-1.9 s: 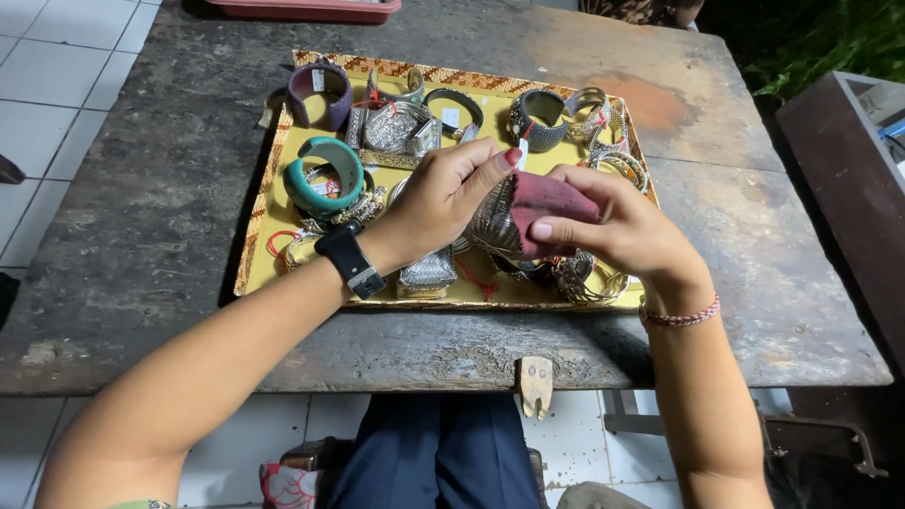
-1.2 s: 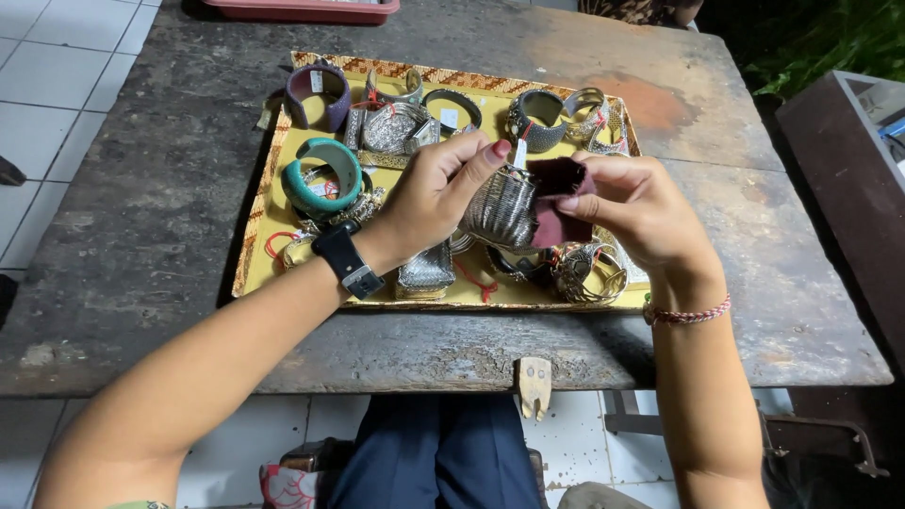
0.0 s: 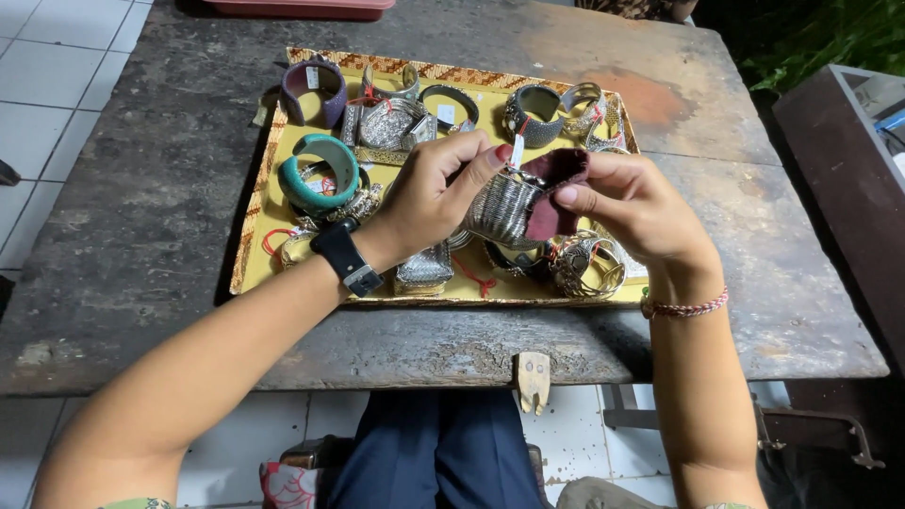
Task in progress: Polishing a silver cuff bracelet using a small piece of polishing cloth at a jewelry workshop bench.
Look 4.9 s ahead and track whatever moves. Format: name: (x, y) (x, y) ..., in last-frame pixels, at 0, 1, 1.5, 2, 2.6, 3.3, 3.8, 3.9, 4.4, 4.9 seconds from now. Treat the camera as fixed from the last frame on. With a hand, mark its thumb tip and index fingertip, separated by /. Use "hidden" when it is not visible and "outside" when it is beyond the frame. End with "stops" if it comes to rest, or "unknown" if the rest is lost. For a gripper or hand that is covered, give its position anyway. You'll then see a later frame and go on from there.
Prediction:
wide woven silver cuff bracelet: (503, 206) (503, 225) (499, 209) (501, 202) (512, 204) (512, 207) (516, 204) stops
maroon polishing cloth: (554, 191) (536, 212) (541, 201) (544, 192) (540, 188) (552, 196) (548, 178) (553, 164) (578, 156) (586, 159)
left hand: (505, 149)/(482, 191) (513, 163)/(488, 201) (502, 149)/(479, 190) (497, 147)/(482, 187) (530, 246)/(529, 162) (541, 254)/(515, 171) (538, 243)/(513, 166) (543, 241)/(511, 159) (542, 253)/(509, 170) (541, 249)/(506, 170)
right hand: (542, 192)/(535, 200) (523, 203)/(525, 213) (524, 199)/(537, 202) (534, 193)/(538, 196) (536, 173)/(537, 176) (535, 189)/(544, 187) (550, 171)/(554, 188) (567, 159)/(563, 183) (602, 142)/(573, 129) (607, 138)/(588, 107)

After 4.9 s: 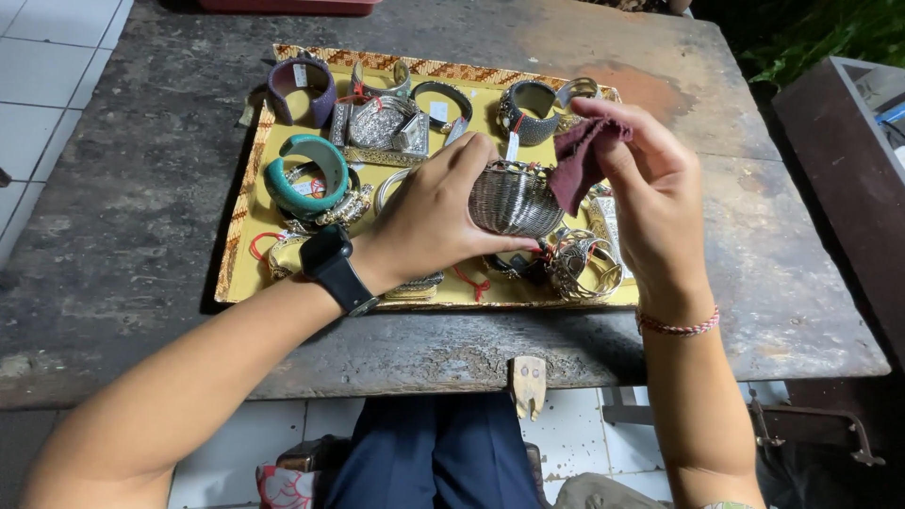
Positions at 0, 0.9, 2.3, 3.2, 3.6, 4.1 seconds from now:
wide woven silver cuff bracelet: (513, 199) (508, 182) (513, 215) (511, 198) (512, 201) (523, 200)
maroon polishing cloth: (581, 158) (561, 158) (556, 205) (573, 173) (570, 178) (586, 132)
left hand: (536, 251)/(500, 171) (539, 230)/(486, 156) (541, 267)/(500, 191) (538, 255)/(486, 172) (536, 256)/(488, 177) (543, 253)/(491, 172)
right hand: (603, 137)/(583, 105) (576, 178)/(574, 174) (547, 204)/(560, 205) (576, 183)/(583, 186) (574, 187)/(573, 183) (604, 137)/(584, 144)

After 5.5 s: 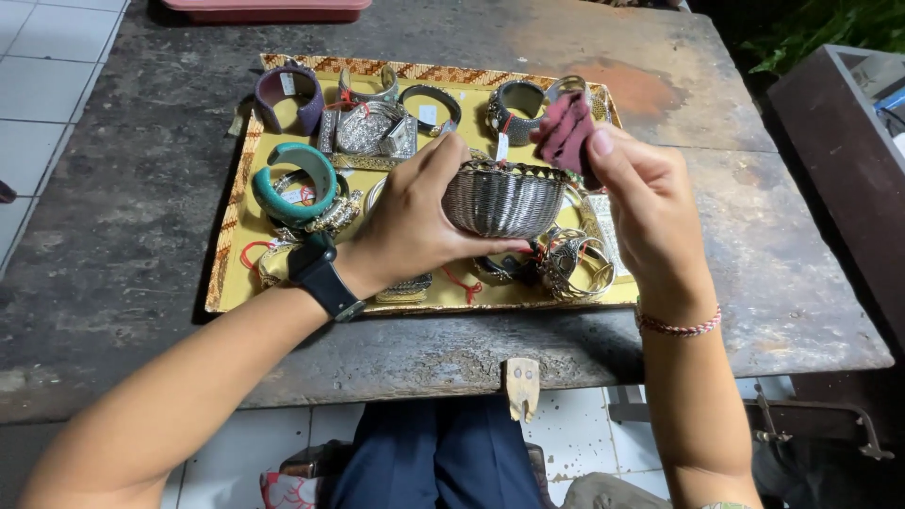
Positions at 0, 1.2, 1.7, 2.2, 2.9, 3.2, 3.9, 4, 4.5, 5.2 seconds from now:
wide woven silver cuff bracelet: (505, 198) (488, 175) (491, 177) (485, 169) (486, 171) (489, 172) (483, 188) (486, 192) (494, 203) (493, 187)
maroon polishing cloth: (568, 134) (557, 162) (559, 157) (563, 163) (575, 182) (592, 168) (536, 195) (533, 195) (553, 204) (558, 202)
left hand: (523, 253)/(474, 173) (521, 222)/(465, 159) (521, 222)/(470, 154) (519, 212)/(450, 158) (519, 215)/(450, 158) (518, 219)/(453, 164) (519, 248)/(475, 170) (518, 250)/(476, 173) (514, 265)/(477, 181) (507, 245)/(472, 160)
right hand: (593, 142)/(548, 140) (565, 145)/(584, 142) (566, 145)/(583, 128) (582, 143)/(614, 142) (589, 137)/(615, 138) (615, 109)/(635, 124) (555, 184)/(548, 148) (550, 182)/(545, 169) (566, 186)/(562, 178) (564, 184)/(561, 178)

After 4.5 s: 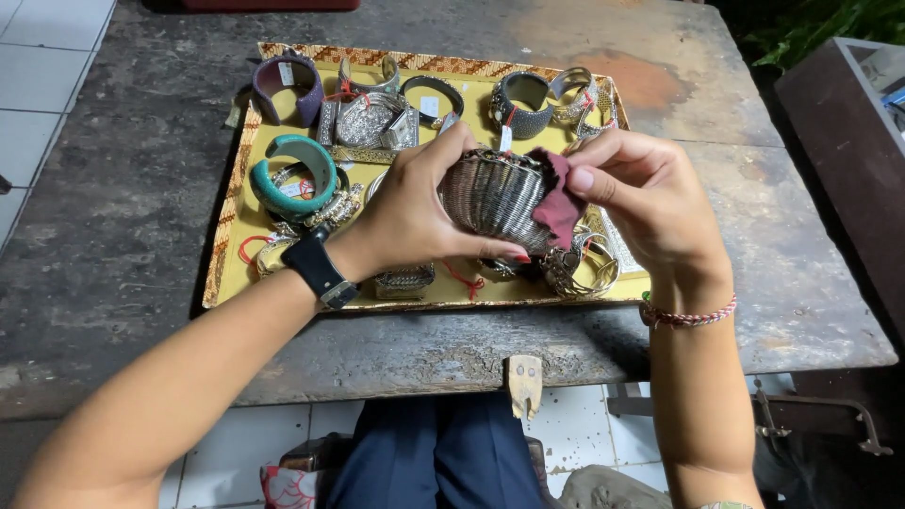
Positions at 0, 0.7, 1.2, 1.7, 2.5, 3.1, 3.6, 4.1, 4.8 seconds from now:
wide woven silver cuff bracelet: (498, 198) (497, 181) (502, 193) (499, 172) (485, 162) (492, 179) (504, 191) (490, 169) (499, 198)
maroon polishing cloth: (559, 199) (564, 197) (556, 214) (565, 175) (550, 150) (564, 168) (565, 158) (557, 160) (563, 209)
left hand: (518, 262)/(481, 176) (511, 241)/(476, 154) (517, 257)/(479, 167) (516, 228)/(476, 147) (519, 215)/(458, 154) (516, 239)/(472, 131) (523, 250)/(493, 161) (523, 224)/(467, 155) (524, 254)/(482, 173)
right hand: (572, 181)/(568, 173) (571, 179)/(567, 173) (555, 177)/(551, 192) (567, 139)/(554, 152) (555, 179)/(557, 113) (553, 179)/(539, 137) (552, 173)/(541, 170) (595, 135)/(564, 134) (545, 216)/(547, 202)

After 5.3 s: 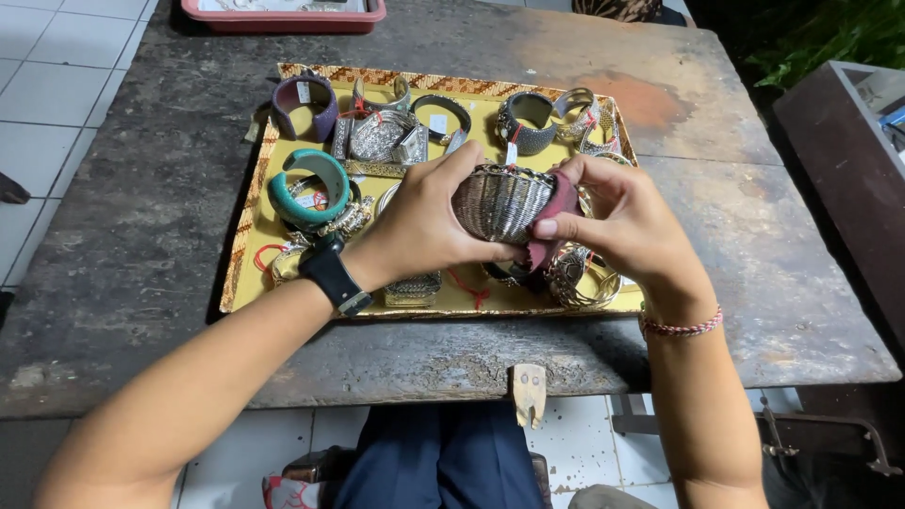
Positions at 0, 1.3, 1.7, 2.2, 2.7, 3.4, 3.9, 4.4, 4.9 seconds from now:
maroon polishing cloth: (553, 218) (571, 186) (559, 196) (550, 213) (551, 217) (560, 208) (541, 203) stops
left hand: (519, 255)/(481, 187) (521, 233)/(490, 164) (510, 236)/(522, 159) (491, 229)/(519, 183) (519, 238)/(519, 192) (531, 246)/(514, 181) (524, 243)/(525, 177) (519, 231)/(527, 172) (514, 232)/(526, 170)
right hand: (541, 238)/(546, 213) (567, 154)/(570, 193) (541, 200)/(547, 216) (537, 211)/(539, 229) (532, 215)/(543, 220) (545, 193)/(548, 224) (517, 202)/(534, 194) (507, 211)/(529, 195) (503, 231)/(533, 197)

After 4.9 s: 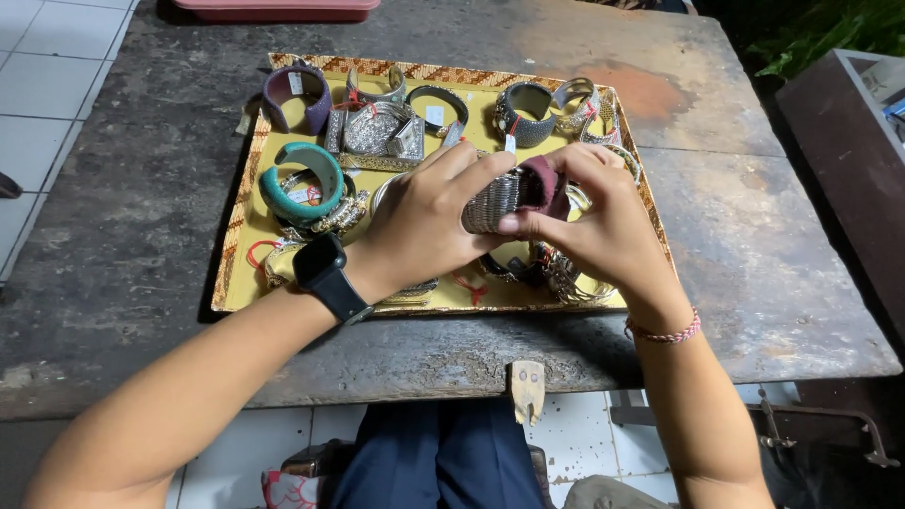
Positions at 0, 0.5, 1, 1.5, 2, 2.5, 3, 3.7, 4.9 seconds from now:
maroon polishing cloth: (542, 192) (589, 146) (566, 175) (568, 204) (536, 193) (536, 208) (540, 184) (535, 198) (543, 193)
left hand: (513, 226)/(524, 162) (530, 229)/(518, 158) (528, 239)/(509, 155) (525, 245)/(517, 179) (531, 245)/(518, 175) (521, 231)/(514, 180) (509, 223)/(508, 170) (495, 224)/(502, 176) (495, 225)/(506, 180)
right hand: (501, 226)/(531, 190) (595, 120)/(578, 135) (577, 177)/(552, 153) (549, 190)/(550, 190) (566, 187)/(531, 193) (537, 196)/(535, 182) (554, 156)/(543, 160) (533, 185)/(538, 179) (544, 197)/(548, 190)

